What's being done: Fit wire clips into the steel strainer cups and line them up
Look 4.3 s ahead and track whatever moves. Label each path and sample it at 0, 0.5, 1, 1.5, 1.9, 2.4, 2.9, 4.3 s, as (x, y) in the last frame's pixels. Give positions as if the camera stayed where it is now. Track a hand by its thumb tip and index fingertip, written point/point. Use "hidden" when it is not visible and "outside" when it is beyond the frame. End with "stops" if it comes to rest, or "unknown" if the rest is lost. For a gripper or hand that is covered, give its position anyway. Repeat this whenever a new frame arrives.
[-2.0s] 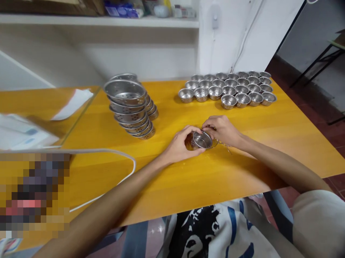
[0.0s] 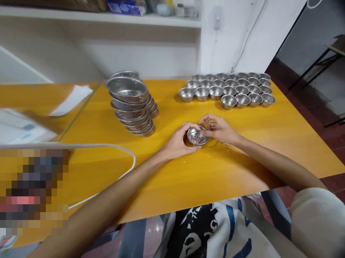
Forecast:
steel strainer cup: (197, 136) (213, 104) (213, 102) stops
steel strainer cup: (127, 90) (127, 90) (127, 90) (118, 88) (123, 76) (191, 131) (194, 134) (195, 139)
wire clip: hidden hidden hidden hidden hidden hidden (215, 130) (201, 131)
left hand: (201, 147)/(199, 130) (195, 136)/(194, 119) (194, 136)/(195, 122) (194, 137)/(196, 125) (197, 136)/(192, 118) (198, 140)/(193, 119) (201, 144)/(195, 121) (203, 148)/(197, 132)
right hand: (197, 133)/(199, 125) (217, 99)/(215, 99) (215, 94)/(213, 91) (135, 96)/(132, 93) (144, 88)/(145, 87) (218, 130)/(217, 131) (219, 127)/(216, 130) (209, 129)/(209, 134)

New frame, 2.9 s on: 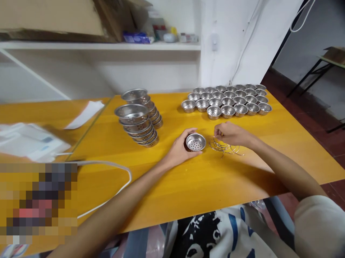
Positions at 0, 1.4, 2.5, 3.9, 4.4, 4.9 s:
steel strainer cup: (196, 143) (197, 147) (197, 147) (194, 145) (193, 142) (196, 130)
wire clip: (215, 138) (202, 140) (199, 143) (196, 142) (198, 139) hidden
left hand: (202, 152)/(196, 130) (205, 156)/(198, 141) (205, 155)/(200, 144) (202, 154)/(199, 141) (204, 148)/(197, 133) (194, 142)/(188, 124)
right hand: (219, 135)/(216, 138) (210, 137)/(210, 143) (196, 138)/(198, 144) (194, 149)/(201, 146) (196, 139)/(203, 136) unknown

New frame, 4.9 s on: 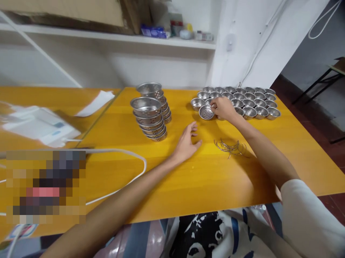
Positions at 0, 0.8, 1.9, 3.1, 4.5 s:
steel strainer cup: (205, 128) (209, 114) stops
steel strainer cup: (149, 89) (149, 89) (203, 136) (204, 143) (201, 135)
wire clip: hidden hidden (225, 140) (206, 137) (205, 133)
left hand: (201, 140)/(197, 122) (200, 140)/(198, 126) (206, 146)/(203, 129) (211, 153)/(206, 137) (206, 141)/(201, 131)

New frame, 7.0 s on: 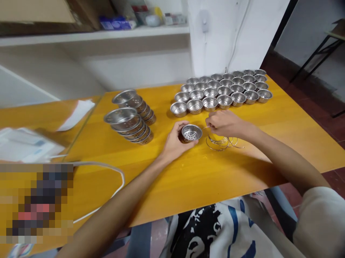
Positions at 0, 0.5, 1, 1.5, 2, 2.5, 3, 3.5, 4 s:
steel strainer cup: (191, 133) (194, 136) (194, 136) (189, 135) (187, 136) (194, 133) (261, 107) (262, 105) (263, 104)
wire clip: (206, 128) (197, 128) (196, 129) (191, 133) (188, 134) (197, 129) hidden hidden hidden
left hand: (198, 141)/(189, 125) (201, 145)/(192, 127) (201, 145)/(193, 128) (196, 147)/(194, 131) (192, 148)/(192, 132) (199, 145)/(190, 118) (199, 142)/(194, 119) (199, 142)/(198, 123) (146, 112)/(129, 103)
right hand: (212, 126)/(211, 129) (199, 124)/(201, 130) (198, 125)/(198, 129) (189, 135)/(194, 135) (186, 140)/(196, 137) (195, 130)/(198, 124) (263, 99)/(260, 98) (263, 97)/(261, 95) (228, 119)/(225, 121)

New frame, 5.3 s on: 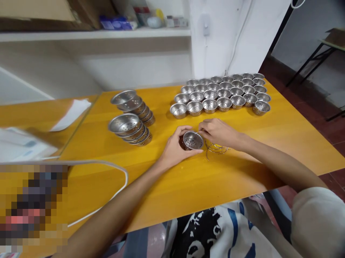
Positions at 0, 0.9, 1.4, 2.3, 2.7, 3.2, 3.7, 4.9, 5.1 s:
steel strainer cup: (192, 140) (191, 139) (187, 141) (193, 142) (242, 114) (250, 112) stops
steel strainer cup: (124, 125) (124, 125) (124, 125) (124, 125) (124, 125) (124, 125) (124, 125) (168, 127) (177, 131)
wire clip: (198, 133) (193, 135) (190, 138) (196, 134) hidden hidden hidden hidden hidden
wire clip: hidden hidden hidden hidden hidden hidden hidden (200, 142) (200, 130)
left hand: (202, 151)/(191, 129) (200, 148)/(195, 137) (197, 152)/(193, 137) (205, 152)/(197, 126) (200, 142)/(196, 123) (199, 143)/(196, 126) (187, 135)/(185, 126) (175, 131)/(166, 116) (185, 136)/(173, 118)
right hand: (203, 130)/(202, 134) (191, 135)/(193, 139) (190, 144)/(194, 140) (194, 136)/(197, 129) (245, 103)/(240, 106) (252, 97)/(247, 98) (247, 98)/(241, 97) (207, 138)/(205, 140) (202, 128)/(202, 131)

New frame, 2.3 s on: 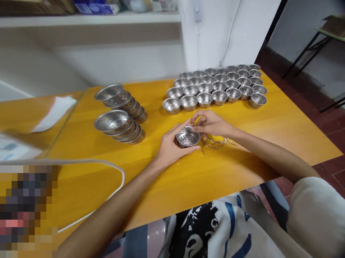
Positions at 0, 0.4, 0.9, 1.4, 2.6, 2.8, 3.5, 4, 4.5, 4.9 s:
steel strainer cup: (188, 138) (238, 108) (246, 105) stops
steel strainer cup: (112, 122) (112, 122) (112, 122) (112, 122) (160, 123) (170, 127) (186, 140) (194, 150) (183, 138) (191, 144)
wire clip: hidden hidden hidden hidden (195, 138) (194, 125) (187, 130) (190, 137) (181, 132) (189, 140)
left hand: (200, 147)/(192, 121) (195, 138)/(190, 118) (194, 139)/(191, 122) (181, 131)/(178, 122) (168, 128)/(157, 112) (179, 132)/(164, 113) (197, 146)/(183, 126) (205, 151)/(193, 138) (195, 142)/(188, 127) (205, 153)/(195, 139)
right hand: (188, 132)/(191, 125) (241, 96)/(236, 99) (247, 90)/(243, 90) (242, 90)/(237, 89) (202, 134)/(200, 136) (196, 123)/(197, 126) (187, 126)/(188, 131) (190, 131)/(189, 131) (187, 127)/(182, 129) (190, 140)/(199, 135)

